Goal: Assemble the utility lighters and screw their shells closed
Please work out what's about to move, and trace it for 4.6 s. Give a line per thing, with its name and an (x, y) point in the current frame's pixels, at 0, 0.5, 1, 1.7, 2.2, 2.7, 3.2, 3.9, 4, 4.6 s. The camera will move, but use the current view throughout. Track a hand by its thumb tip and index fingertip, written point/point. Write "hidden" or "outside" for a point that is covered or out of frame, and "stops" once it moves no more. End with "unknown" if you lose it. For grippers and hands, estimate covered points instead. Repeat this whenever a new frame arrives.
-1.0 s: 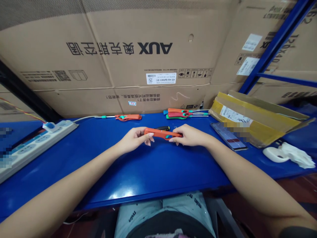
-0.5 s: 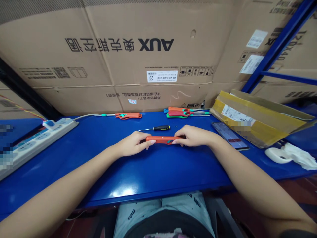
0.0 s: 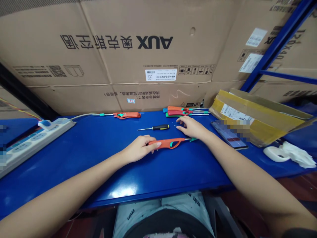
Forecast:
orange utility lighter: (167, 143) (169, 145) (169, 145) (172, 148) (170, 150) (174, 151) stops
tiny metal screw: (175, 126) hidden hidden (165, 127) (162, 133) (158, 145) (159, 148) hidden hidden hidden
left hand: (162, 143)/(154, 152) (164, 150)/(164, 143) (162, 151)/(164, 143) (167, 151)/(168, 146) (163, 161)/(167, 146) (165, 163)/(165, 153) (164, 159)/(162, 152) (163, 160)/(164, 151) stops
right hand: (177, 127)/(176, 123) (175, 125)/(174, 125) (174, 122)/(174, 123) (163, 129)/(161, 125) (162, 135)/(163, 132) (160, 144)/(159, 142) (160, 149)/(160, 149) (162, 149)/(160, 154) (163, 150)/(161, 156) (163, 146)/(161, 147)

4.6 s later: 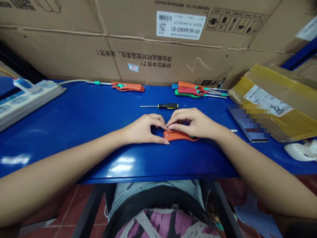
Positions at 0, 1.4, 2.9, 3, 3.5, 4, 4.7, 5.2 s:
black and yellow screwdriver: (159, 106) (196, 100) (181, 111) (181, 111) (180, 109) (180, 109) (161, 120) (168, 114)
right hand: (170, 128)/(167, 129) (235, 61)/(203, 84) (184, 103)/(178, 95) (184, 103)/(178, 95) (180, 100)/(178, 94) (178, 99)/(181, 95) (159, 127)/(150, 114) (158, 120)/(164, 105)

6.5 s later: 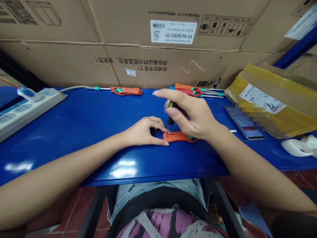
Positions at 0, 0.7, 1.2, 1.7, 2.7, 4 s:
right hand: (167, 116)/(153, 97) (165, 115)/(158, 103) (171, 112)/(156, 100) (168, 116)/(161, 106) (166, 119)/(153, 95) (176, 116)/(158, 102)

